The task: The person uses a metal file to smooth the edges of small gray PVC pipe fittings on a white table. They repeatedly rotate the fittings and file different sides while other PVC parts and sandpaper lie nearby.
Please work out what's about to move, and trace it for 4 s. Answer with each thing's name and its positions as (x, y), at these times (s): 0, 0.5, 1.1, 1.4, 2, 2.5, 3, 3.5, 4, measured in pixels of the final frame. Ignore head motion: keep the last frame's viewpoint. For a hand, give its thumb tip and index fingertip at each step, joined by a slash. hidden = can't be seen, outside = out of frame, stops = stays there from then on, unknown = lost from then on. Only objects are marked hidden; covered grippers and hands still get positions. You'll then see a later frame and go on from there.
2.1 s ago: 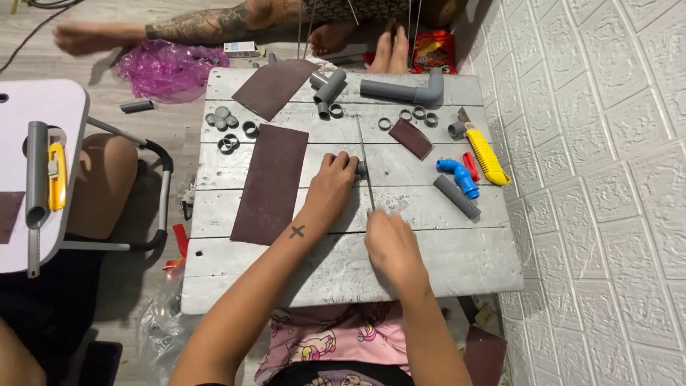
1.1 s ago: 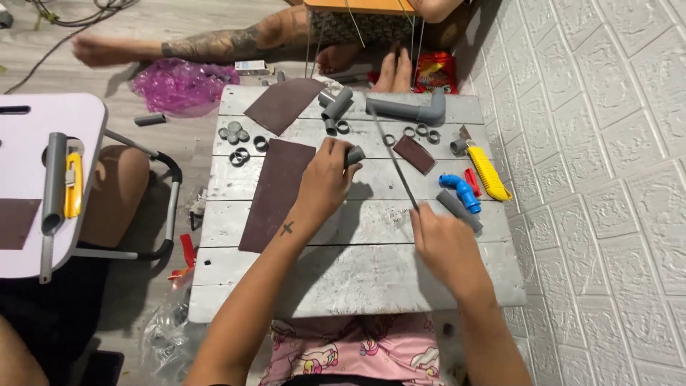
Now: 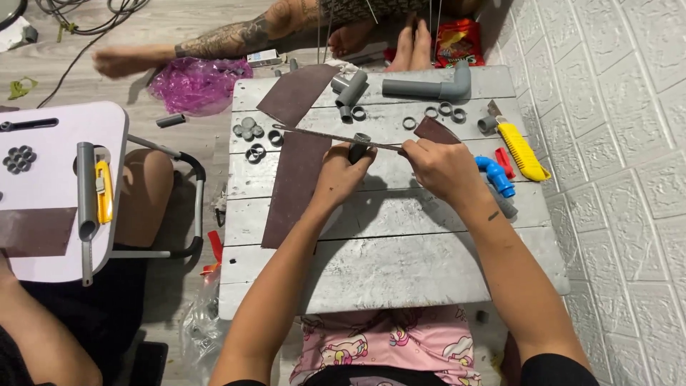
long thin metal file blade: (354, 140) (376, 140) (375, 137) (345, 137) (330, 135) (332, 134) (343, 137) stops
short gray PVC pipe piece: (357, 150) (337, 140) (331, 140) (350, 144) (349, 147) (348, 146) (330, 141) (333, 140) (344, 146)
left hand: (374, 149)/(362, 169) (360, 147)/(353, 164) (349, 147)/(344, 160) (364, 148)/(356, 165) (356, 150)/(348, 167) (354, 150)/(351, 165) (338, 147)/(334, 163) (337, 148)/(333, 162) (349, 150)/(342, 166)
right hand: (414, 149)/(413, 152) (412, 149)/(413, 151) (414, 144)/(415, 148) (402, 144)/(402, 149) (395, 149)/(393, 151) (394, 149)/(390, 150) (405, 146)/(405, 151) (398, 147)/(399, 149) (396, 151)/(395, 153)

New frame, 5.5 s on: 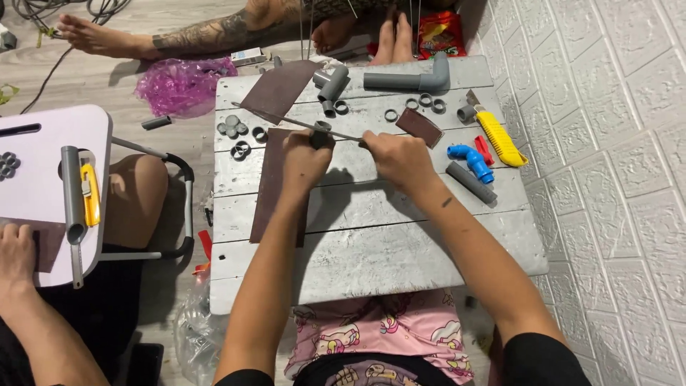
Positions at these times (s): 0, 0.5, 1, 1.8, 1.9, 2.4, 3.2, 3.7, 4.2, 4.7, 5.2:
long thin metal file blade: (316, 129) (323, 131) (320, 128) (318, 128) (315, 124) (349, 114) (384, 151) (374, 144) (371, 150) (381, 173) (380, 179)
short gray PVC pipe piece: (319, 136) (307, 134) (311, 134) (321, 137) (316, 134) (330, 139) (362, 162) (362, 164) (362, 161) (359, 137) (355, 135)
left hand: (329, 145)/(324, 158) (316, 137)/(314, 145) (317, 138)/(316, 149) (327, 143)/(321, 158) (323, 144)/(318, 158) (341, 143)/(334, 153) (363, 172)/(359, 156) (348, 173)/(350, 168) (350, 169)/(350, 163) (355, 148)/(349, 141) (348, 146)/(344, 141)
right hand: (372, 141)/(372, 144) (381, 140)/(379, 143) (380, 141)/(375, 142) (369, 145)/(371, 145) (365, 146)/(368, 147) (377, 139)/(374, 144) (395, 203)/(390, 215) (384, 195)/(380, 210) (383, 197)/(381, 211) (390, 222)/(387, 233) (392, 224)/(397, 237)

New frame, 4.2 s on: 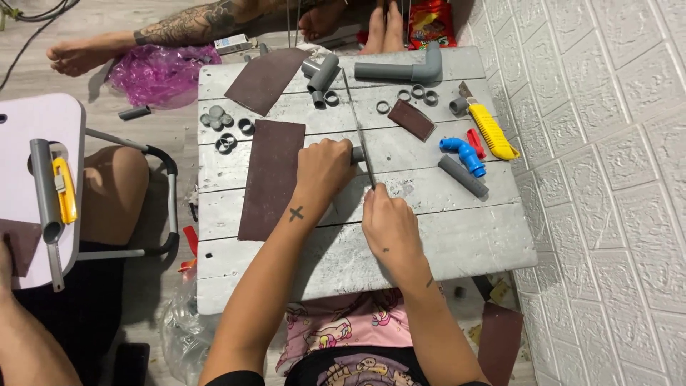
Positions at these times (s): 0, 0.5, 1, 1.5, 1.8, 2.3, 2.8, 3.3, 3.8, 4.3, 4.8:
long thin metal file blade: (362, 145) (372, 169) (371, 174) (357, 146) (371, 147) (379, 157) (369, 181) (362, 176) (358, 125) (358, 128) (385, 192)
short gray PVC pipe piece: (353, 155) (349, 131) (344, 129) (342, 133) (360, 141) (366, 145) (341, 132) (330, 131) (351, 138) (348, 135) (326, 125)
left hand: (340, 163)/(340, 158) (345, 142)/(338, 135) (338, 140)/(333, 134) (338, 143)/(333, 138) (344, 146)/(341, 144) (350, 145)/(351, 146) (329, 138)/(331, 138) (324, 138)/(324, 136) (340, 149)/(337, 142) (343, 146)/(340, 143) (313, 138)/(313, 138)
right hand: (374, 194)/(372, 207) (382, 219)/(379, 229) (384, 221)/(388, 234) (372, 197)/(377, 212) (384, 195)/(389, 214) (384, 210)/(390, 224) (378, 227)/(385, 244) (372, 220)/(376, 238) (368, 169)/(374, 183) (373, 175)/(377, 191) (396, 254)/(403, 259)

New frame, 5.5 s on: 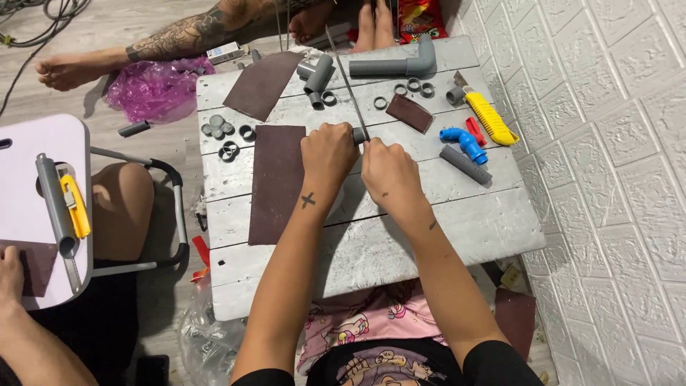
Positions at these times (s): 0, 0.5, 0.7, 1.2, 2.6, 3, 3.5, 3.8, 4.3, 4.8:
long thin metal file blade: (354, 102) (352, 118) (379, 131) (352, 155) (370, 145) (374, 167) (388, 142) (373, 149) (380, 174) (376, 171)
short gray PVC pipe piece: (354, 136) (348, 135) (369, 143) (319, 121) (355, 135) (341, 125) (374, 149) (364, 151) (357, 163) hidden
left hand: (342, 144)/(343, 140) (338, 139)/(338, 137) (358, 147)/(355, 147) (318, 138)/(308, 130) (349, 146)/(343, 140) (338, 138)/(332, 135) (364, 155)/(360, 150) (368, 162)/(356, 144) (291, 89)/(342, 63) (276, 102)/(309, 64)
right hand: (369, 144)/(375, 165) (366, 158)/(371, 174) (386, 167)/(387, 183) (373, 201)/(379, 214) (385, 191)/(392, 208) (388, 205)/(392, 224) (393, 189)/(398, 211) (388, 183)/(390, 202) (380, 189)/(398, 194) (379, 186)/(407, 187)

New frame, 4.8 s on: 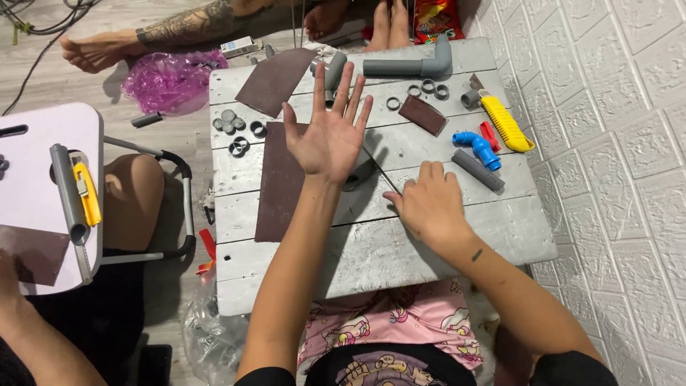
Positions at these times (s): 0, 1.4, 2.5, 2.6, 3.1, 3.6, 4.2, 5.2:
long thin metal file blade: (383, 174) (383, 174) (327, 119) (329, 116) (333, 112) (325, 114) (319, 126) (317, 131)
short gray PVC pipe piece: hidden hidden (311, 116) (310, 117) (317, 119) (315, 120) (297, 121) (288, 119)
left hand: (286, 101)/(321, 63) (373, 158)/(397, 157) (313, 131)/(300, 120) (309, 131)/(302, 123) (318, 129)/(313, 117) (319, 129)/(309, 128) (297, 130)/(292, 137) (287, 133)/(286, 131)
right hand: (387, 189)/(414, 191) (595, 115)/(553, 59) (354, 151)/(356, 146) (355, 148)/(363, 151) (353, 147)/(361, 151) (354, 148)/(361, 152) (358, 163)/(360, 161) (358, 169)/(356, 167)

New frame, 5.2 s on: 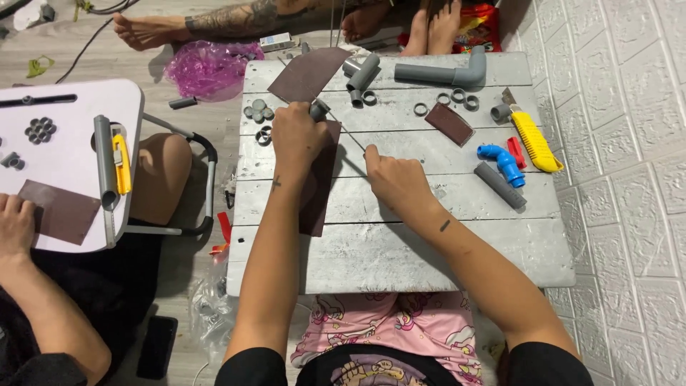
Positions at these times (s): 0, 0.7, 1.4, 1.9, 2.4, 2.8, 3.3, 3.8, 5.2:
short gray PVC pipe piece: (315, 113) (308, 110) (311, 108) (291, 104) (305, 110) (329, 114) (315, 113) stops
left hand: (313, 126)/(312, 124) (304, 126)/(303, 120) (310, 122)/(310, 120) (296, 119)/(296, 117) (309, 125)/(310, 123) (324, 126)/(321, 121) (318, 125)/(316, 125) stops

